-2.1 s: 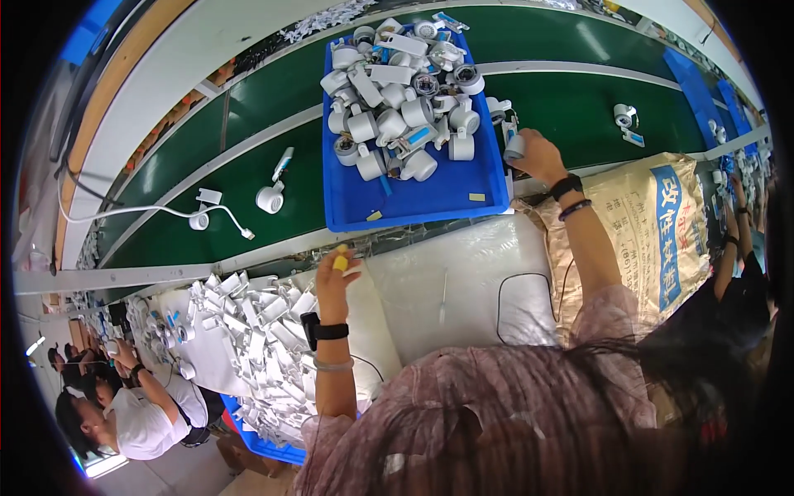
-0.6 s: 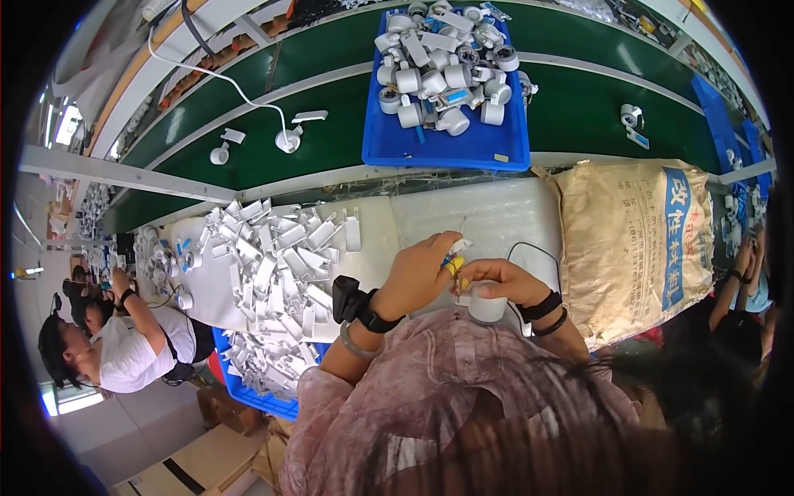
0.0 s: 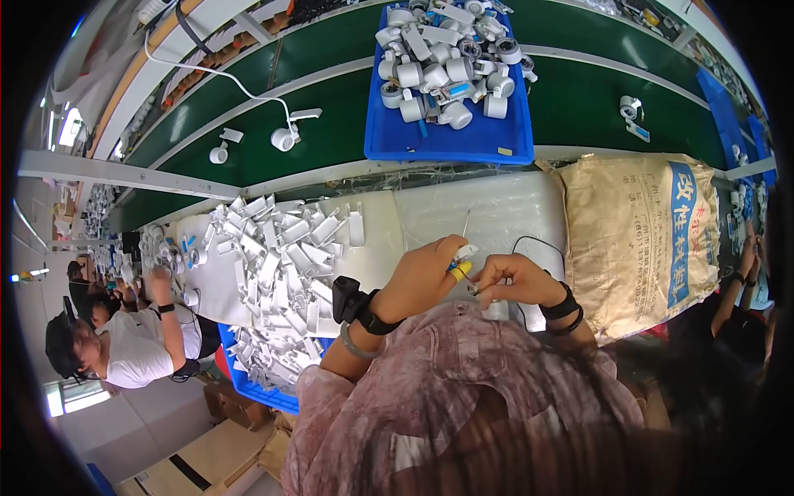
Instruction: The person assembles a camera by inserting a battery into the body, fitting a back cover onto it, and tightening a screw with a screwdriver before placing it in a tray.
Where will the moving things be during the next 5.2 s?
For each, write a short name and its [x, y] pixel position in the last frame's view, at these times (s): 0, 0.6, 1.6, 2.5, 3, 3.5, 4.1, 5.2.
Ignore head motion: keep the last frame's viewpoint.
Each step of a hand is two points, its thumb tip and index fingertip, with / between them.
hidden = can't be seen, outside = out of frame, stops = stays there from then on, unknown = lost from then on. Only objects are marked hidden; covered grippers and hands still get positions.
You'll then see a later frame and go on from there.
white camera body with blue battery: [478, 283] [472, 248] [480, 249] stops
left hand: [457, 269]/[464, 244] [457, 254]/[464, 243] [466, 270]/[477, 252] [468, 272]/[479, 253] [473, 269]/[482, 250] [474, 272]/[483, 245] [470, 268]/[474, 252] [476, 272]/[481, 254]
right hand: [484, 294]/[484, 290] [492, 259]/[496, 253] [487, 264]/[489, 257] [487, 266]/[489, 258] stops

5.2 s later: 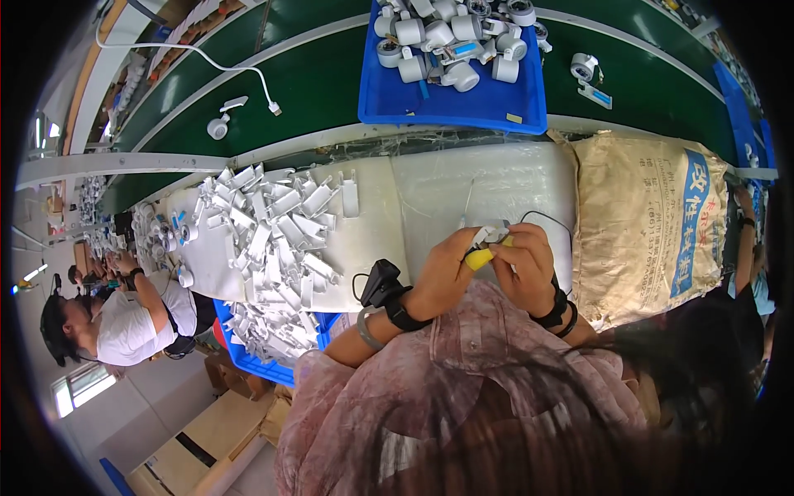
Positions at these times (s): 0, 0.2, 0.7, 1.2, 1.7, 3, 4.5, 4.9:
white camera body with blue battery: [490, 234] [490, 235] [493, 238] [493, 240] [493, 243] [484, 245] [485, 250] [469, 221]
left hand: [481, 253]/[487, 234] [481, 254]/[487, 235] [480, 259]/[485, 234] [476, 261]/[483, 240] [480, 262]/[485, 242] [471, 270]/[475, 248] [475, 275]/[479, 249] [452, 239]/[459, 226]
right hand: [493, 252]/[495, 248] [492, 254]/[493, 249] [493, 258]/[495, 252] [491, 260]/[495, 254] [492, 260]/[496, 256] [483, 269]/[487, 261] [485, 271]/[489, 267] [467, 241]/[470, 233]

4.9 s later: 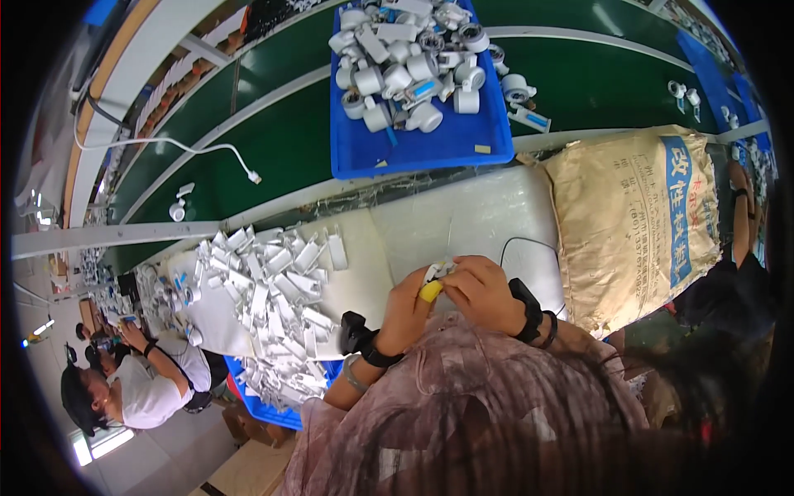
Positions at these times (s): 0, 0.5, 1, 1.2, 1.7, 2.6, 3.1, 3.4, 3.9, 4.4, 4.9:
white camera body with blue battery: [438, 272] [289, 172] [216, 187] stops
white camera body with blue battery: [520, 97] [520, 97] [524, 107] [505, 184] [452, 275] [455, 326] [447, 304] [439, 319] [448, 283] [450, 288] [448, 289]
left hand: [433, 283]/[440, 269] [280, 183]/[282, 171] [391, 228]/[391, 209] [467, 252]/[455, 212] [467, 279]/[472, 255] [426, 261]/[413, 231] [424, 282]/[439, 257] [446, 276]/[462, 281] [445, 279]/[451, 260] [449, 293]/[454, 266] [448, 299]/[458, 271]
right hand: [447, 283]/[448, 277] [543, 114]/[545, 95] [540, 116]/[545, 127] [529, 179]/[523, 184] [474, 267]/[459, 259] [452, 302]/[447, 315] [472, 284]/[474, 286] [465, 305]/[456, 299] [479, 280]/[484, 271] [470, 288]/[470, 283] [469, 288]/[469, 284]

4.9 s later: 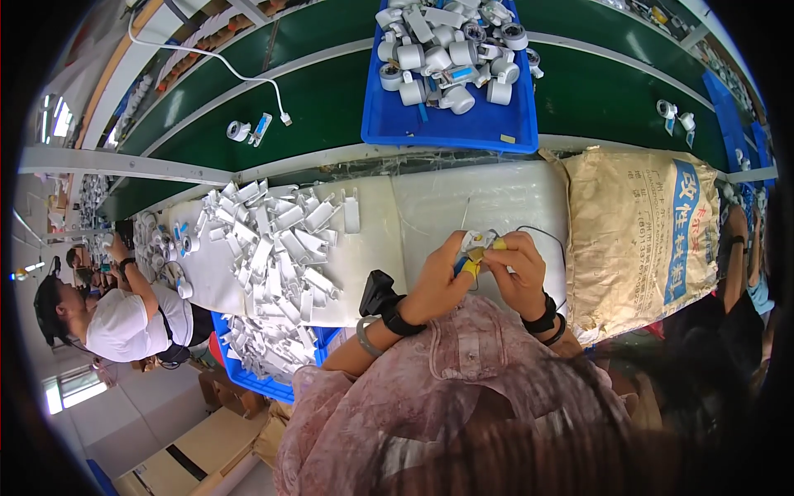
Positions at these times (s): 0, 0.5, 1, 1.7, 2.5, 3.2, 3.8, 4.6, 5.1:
white camera body with blue battery: [478, 242] [480, 241] [480, 243] [475, 241] [313, 90] stops
white camera body with blue battery: [535, 62] [535, 62] [535, 62] [535, 62] [540, 71] [563, 131] [499, 236] [468, 235] [474, 229]
left hand: [463, 268]/[476, 242] [464, 268]/[477, 246] [466, 271]/[480, 238] [467, 255]/[477, 245] [313, 150]/[308, 144] [398, 184]/[403, 174] [489, 255]/[495, 204] [454, 227]/[464, 223] [462, 252]/[473, 224]
right hand: [485, 260]/[488, 254] [484, 261]/[488, 253] [485, 261]/[487, 254] [484, 259]/[483, 254] [545, 98]/[540, 95] [567, 112]/[570, 111] [513, 231]/[512, 235] [497, 234]/[497, 227] [487, 247]/[486, 241]

